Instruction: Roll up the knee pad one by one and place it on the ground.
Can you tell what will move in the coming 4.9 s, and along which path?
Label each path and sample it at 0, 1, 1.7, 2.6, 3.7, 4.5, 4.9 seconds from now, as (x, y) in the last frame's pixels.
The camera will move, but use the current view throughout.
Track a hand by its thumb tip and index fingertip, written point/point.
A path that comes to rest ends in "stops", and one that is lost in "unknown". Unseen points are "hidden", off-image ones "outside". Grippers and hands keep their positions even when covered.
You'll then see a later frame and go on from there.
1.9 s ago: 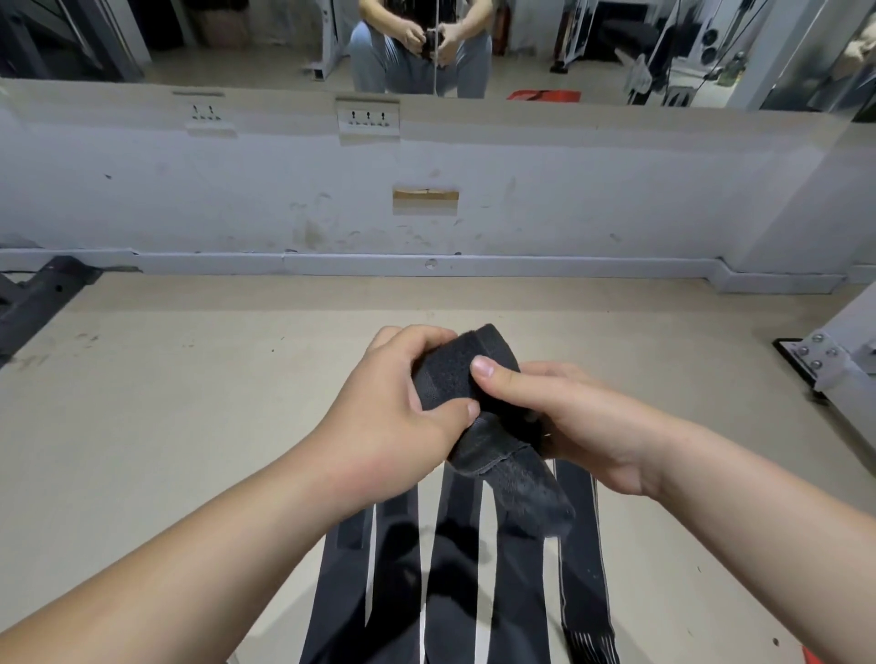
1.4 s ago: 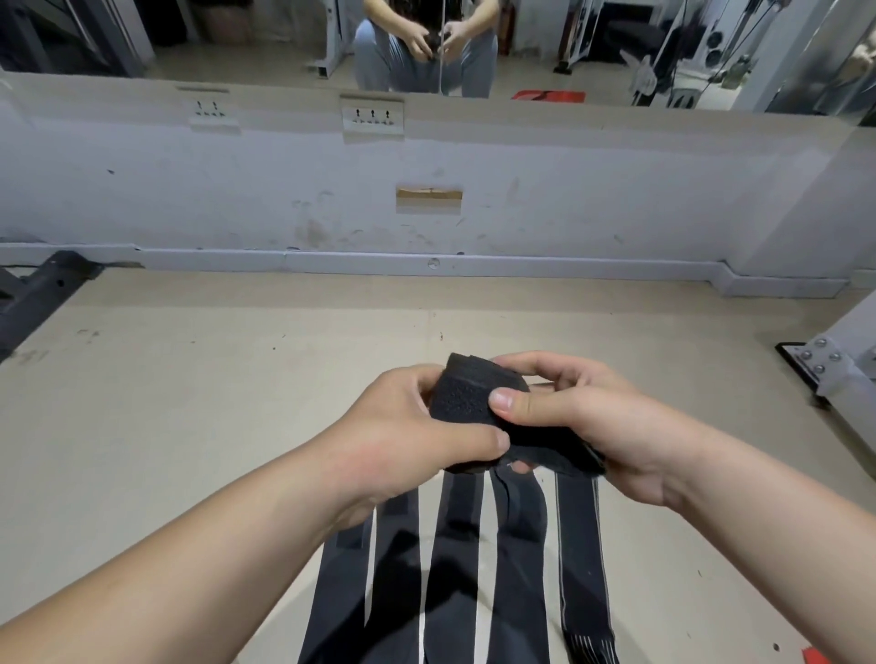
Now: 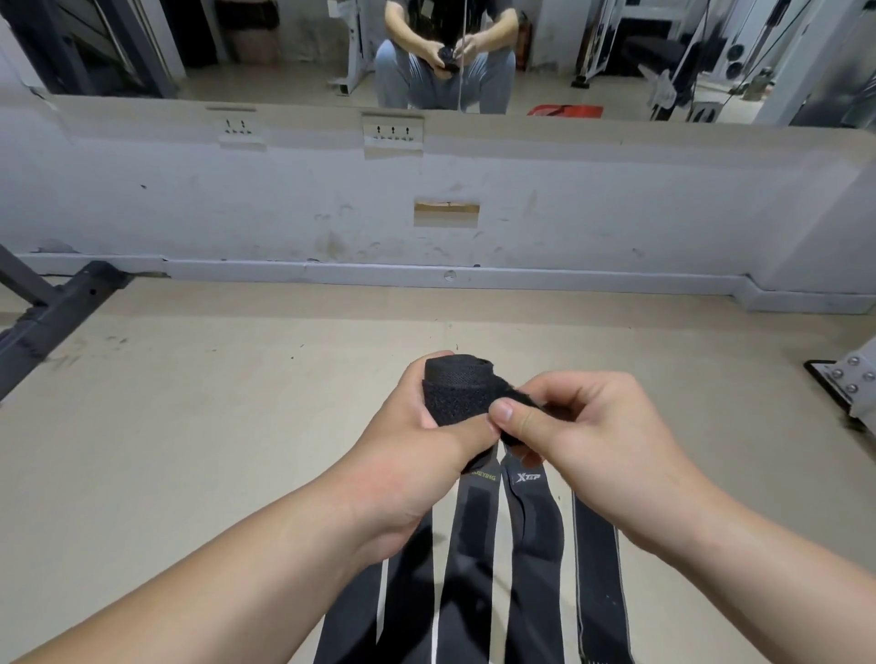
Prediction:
black knee wrap with yellow XUEYING logo: (461, 397) (474, 421) (449, 444) (279, 551) (264, 533) (251, 544) (251, 544)
black knee wrap with white label: (353, 609) (353, 609) (353, 609) (353, 609) (353, 609) (368, 577) (359, 541)
left hand: (502, 431)/(483, 378) (501, 439)/(495, 400) (473, 459)/(482, 441) (284, 567)/(269, 555) (257, 546)/(255, 535) (371, 615)/(351, 614) (356, 555)/(358, 558)
right hand: (495, 409)/(507, 435) (496, 408)/(505, 422) (468, 423)/(460, 458) (348, 530)/(352, 550) (357, 543)/(358, 548) (375, 555)/(377, 565) (370, 537)/(361, 565)

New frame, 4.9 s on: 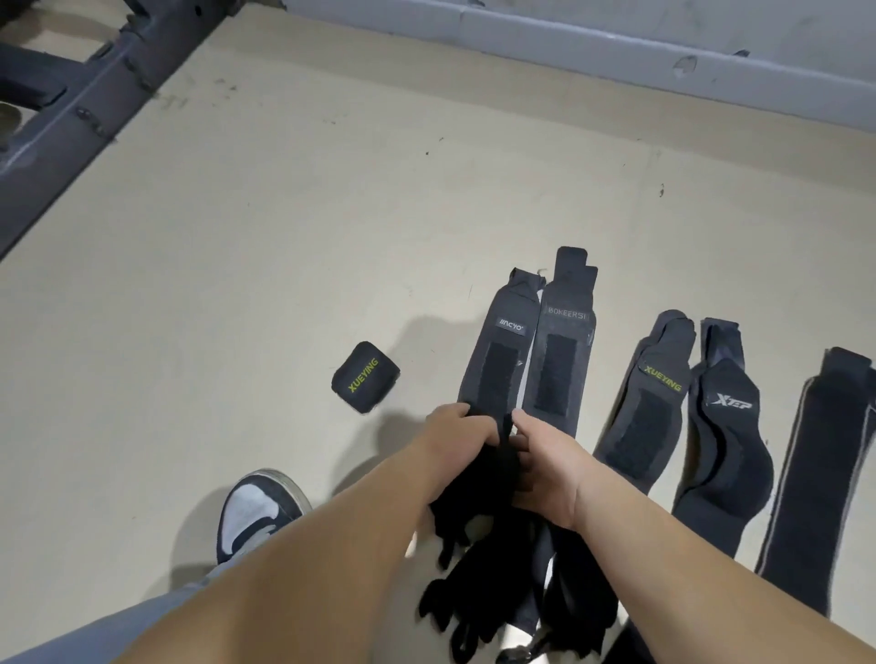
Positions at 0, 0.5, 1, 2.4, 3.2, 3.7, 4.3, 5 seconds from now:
black knee wrap with white label: (489, 411) (577, 349) hidden hidden hidden hidden hidden hidden
left hand: (496, 438)/(494, 438) (637, 347)/(646, 309) unknown
right hand: (508, 414)/(488, 441) (631, 256)/(583, 271) unknown

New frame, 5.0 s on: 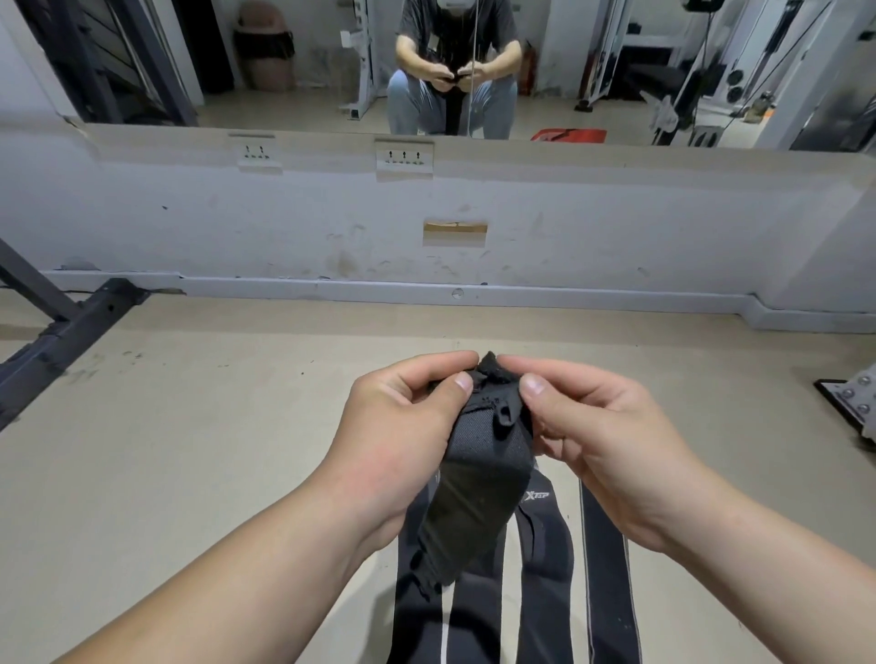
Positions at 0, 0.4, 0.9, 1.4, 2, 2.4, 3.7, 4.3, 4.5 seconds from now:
black knee wrap with white label: (485, 445) (500, 464) (491, 461) (493, 454) (508, 448) (499, 445) (502, 450) (495, 443) (497, 443)
left hand: (464, 376)/(479, 355) (492, 387)/(509, 365) (483, 396)/(499, 370) (485, 401)/(486, 354) (482, 396)/(504, 360) (474, 395)/(501, 355) (487, 411)/(511, 365) (482, 372)/(492, 369) (482, 383)/(494, 360)
right hand: (527, 385)/(498, 367) (511, 385)/(497, 370) (505, 402)/(506, 401) (509, 400)/(493, 384) (519, 385)/(496, 372) (510, 387)/(491, 370) (517, 401)/(499, 389) (514, 406)/(481, 370) (502, 377)/(477, 354)

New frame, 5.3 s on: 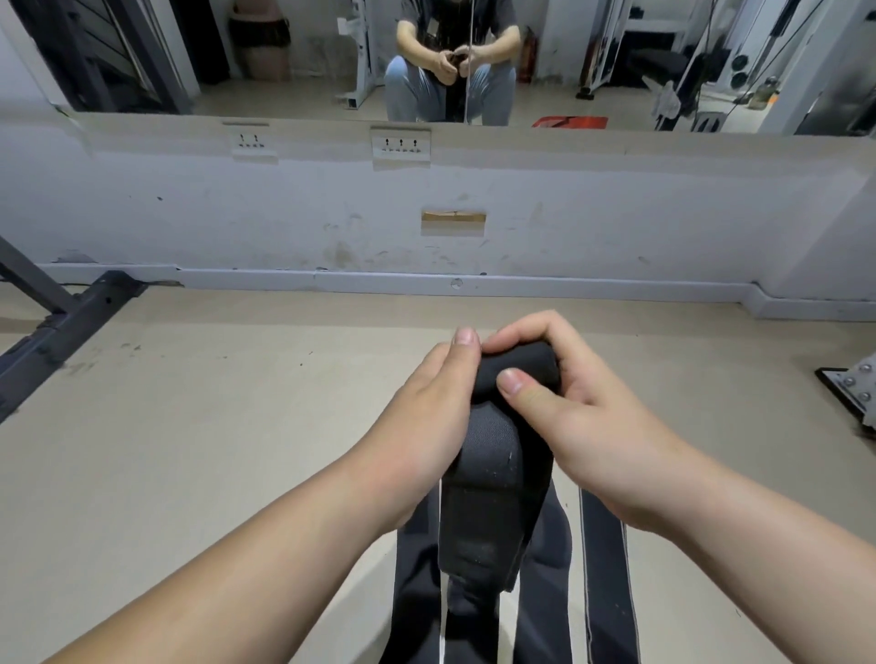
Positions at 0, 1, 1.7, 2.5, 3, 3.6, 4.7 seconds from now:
black knee wrap with white label: (500, 431) (500, 423) (511, 425) (507, 396) (498, 424) (501, 406) (522, 403)
left hand: (473, 324)/(514, 341) (471, 323)/(501, 344) (500, 376)/(486, 293) (544, 387)/(493, 326) (492, 324)/(499, 366) (489, 391)/(496, 349) (500, 375)/(495, 325)
right hand: (504, 375)/(490, 360) (503, 380)/(486, 351) (514, 328)/(472, 348) (519, 335)/(496, 338) (494, 363)/(488, 346) (518, 329)/(459, 373) (508, 356)/(466, 389)

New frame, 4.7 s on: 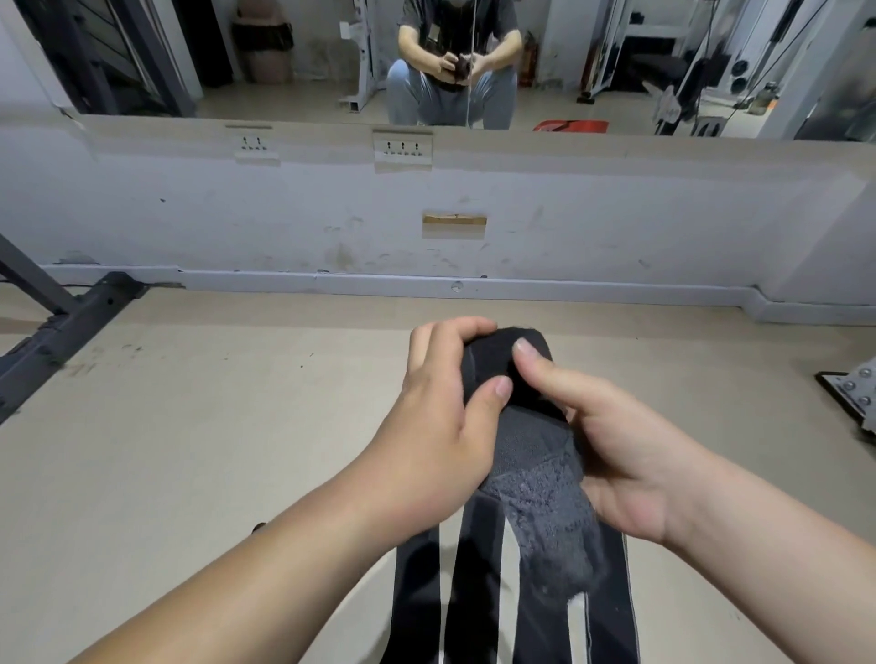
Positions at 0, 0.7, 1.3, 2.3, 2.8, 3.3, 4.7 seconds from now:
black knee wrap with white label: (523, 404) (492, 393) (477, 387) (459, 375) (471, 378) (493, 388) (489, 378)
left hand: (501, 377)/(496, 327) (491, 414)/(490, 365) (484, 378)/(452, 361) (473, 370)/(463, 357) (497, 365)/(474, 352) (498, 370)/(507, 356) (477, 349)/(502, 348)
right hand: (509, 357)/(467, 390) (509, 422)/(496, 388) (515, 406)/(518, 390) (502, 422)/(491, 403) (503, 400)/(524, 406) (502, 394)/(528, 398) (523, 355)/(516, 348)

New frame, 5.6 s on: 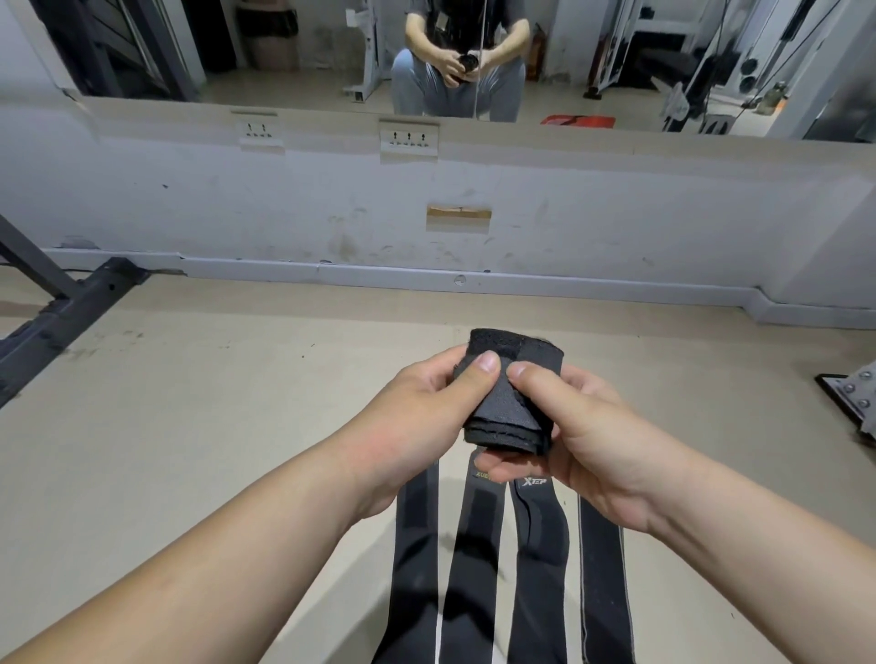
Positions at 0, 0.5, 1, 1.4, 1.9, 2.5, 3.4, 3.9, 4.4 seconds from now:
black knee wrap with white label: (511, 390) (511, 386) (508, 383) (487, 394) (344, 512) (289, 538) (313, 526) stops
left hand: (492, 354)/(517, 374) (486, 347)/(513, 384) (482, 341)/(511, 371) (498, 367)/(502, 368) (382, 512)/(368, 503) (306, 556)/(290, 548) (372, 570)/(376, 553) (407, 573)/(388, 563) (411, 561)/(414, 562)
right hand: (501, 368)/(483, 375) (500, 367)/(498, 362) (534, 346)/(484, 366) (498, 365)/(476, 368) (399, 467)/(393, 517) (341, 521)/(336, 540) (419, 545)/(417, 557) (428, 564)/(426, 569) (428, 552)/(433, 570)

